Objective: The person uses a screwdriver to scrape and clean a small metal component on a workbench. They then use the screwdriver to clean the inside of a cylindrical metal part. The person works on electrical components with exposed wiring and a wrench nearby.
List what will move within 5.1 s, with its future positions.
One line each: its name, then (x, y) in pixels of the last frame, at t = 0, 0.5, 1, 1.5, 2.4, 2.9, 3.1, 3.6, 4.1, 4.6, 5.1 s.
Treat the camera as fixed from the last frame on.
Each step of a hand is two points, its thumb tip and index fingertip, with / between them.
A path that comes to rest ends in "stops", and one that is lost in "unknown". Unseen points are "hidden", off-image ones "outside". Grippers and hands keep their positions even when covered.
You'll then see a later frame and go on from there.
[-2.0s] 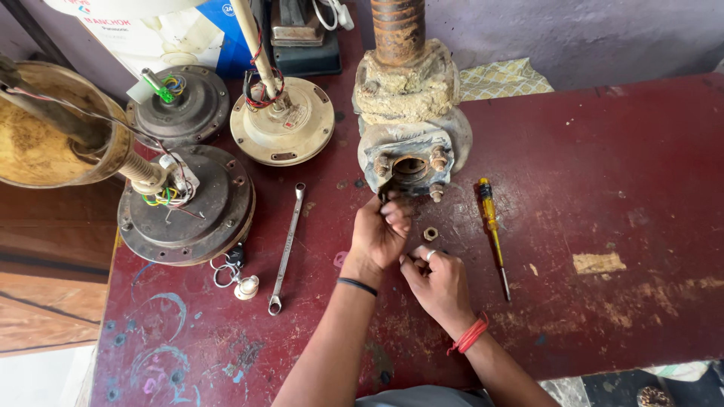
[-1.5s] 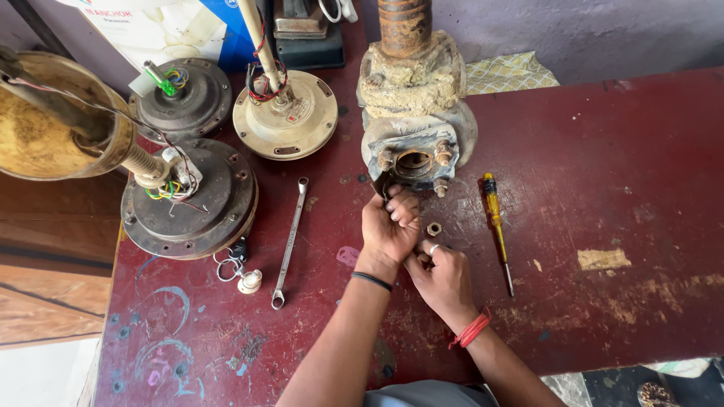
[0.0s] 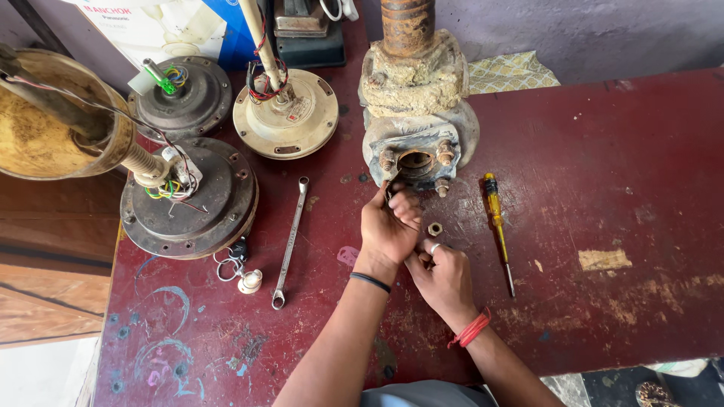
folded dark gray sandpaper: (391, 190) (389, 189) (391, 192) (407, 191) (395, 185) (411, 196) (390, 189) (406, 194) (405, 191) (404, 200) (389, 223)
left hand: (384, 185)/(393, 192) (394, 183)/(408, 201) (389, 185)/(397, 199) (392, 181)/(402, 193) (381, 187)/(401, 190) (390, 186)/(402, 189) (385, 189)/(395, 186) (392, 183)/(405, 194) (393, 183)/(404, 200) (399, 192)/(390, 207) (383, 234)/(375, 230)

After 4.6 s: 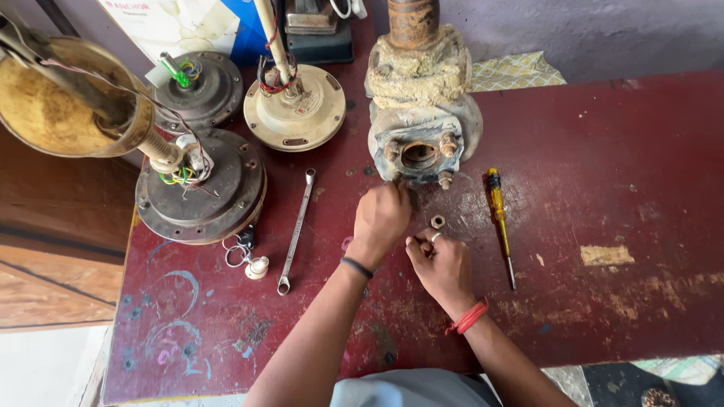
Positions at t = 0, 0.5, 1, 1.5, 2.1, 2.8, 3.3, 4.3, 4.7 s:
yellow screwdriver with black band: (501, 226) (501, 226) (501, 226) (501, 226) (525, 197) (518, 191) stops
small metal hex nut: (438, 222) (438, 222) (438, 222) (438, 222) (426, 211) (437, 212) stops
folded dark gray sandpaper: (409, 193) (394, 216) (378, 240) (359, 229) stops
left hand: (405, 185)/(395, 199) (388, 223)/(380, 220) (379, 217)/(379, 221) (422, 228)/(410, 201) (426, 232)/(425, 214) (433, 233)/(432, 216) stops
right hand: (411, 243)/(417, 250) (413, 240)/(415, 245) (412, 241)/(412, 245) (474, 265)/(492, 267) (467, 228)/(469, 224) (451, 220)/(454, 222) stops

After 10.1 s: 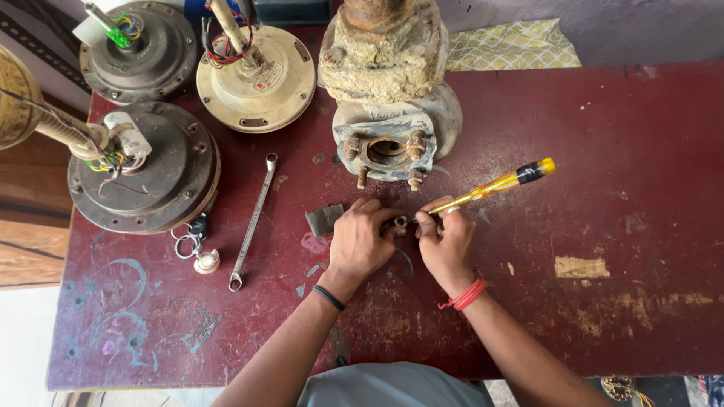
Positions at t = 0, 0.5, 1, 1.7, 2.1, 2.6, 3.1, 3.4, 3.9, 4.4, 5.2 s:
yellow screwdriver with black band: (486, 191) (491, 198) (485, 196) (481, 198) (481, 197) (473, 196) (483, 191) (481, 187) (481, 192) stops

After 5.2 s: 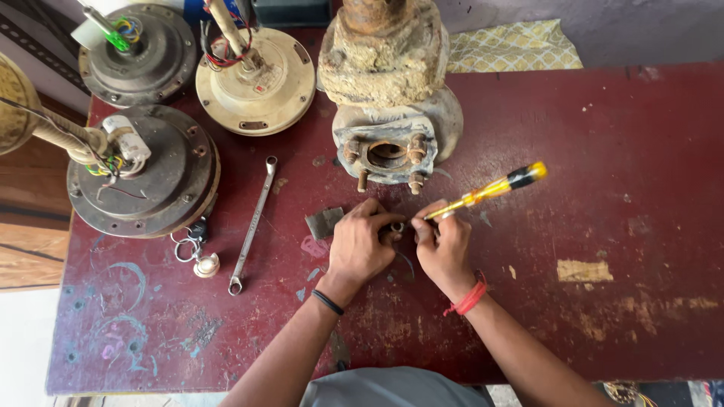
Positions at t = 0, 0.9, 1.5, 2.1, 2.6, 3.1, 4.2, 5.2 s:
yellow screwdriver with black band: (480, 197) (482, 203) (476, 277) (449, 290) (447, 289) stops
right hand: (419, 217)/(422, 217) (411, 217)/(421, 219) (412, 234)/(417, 227) (407, 235)/(412, 227) (407, 233)/(415, 230) (405, 229)/(414, 234) stops

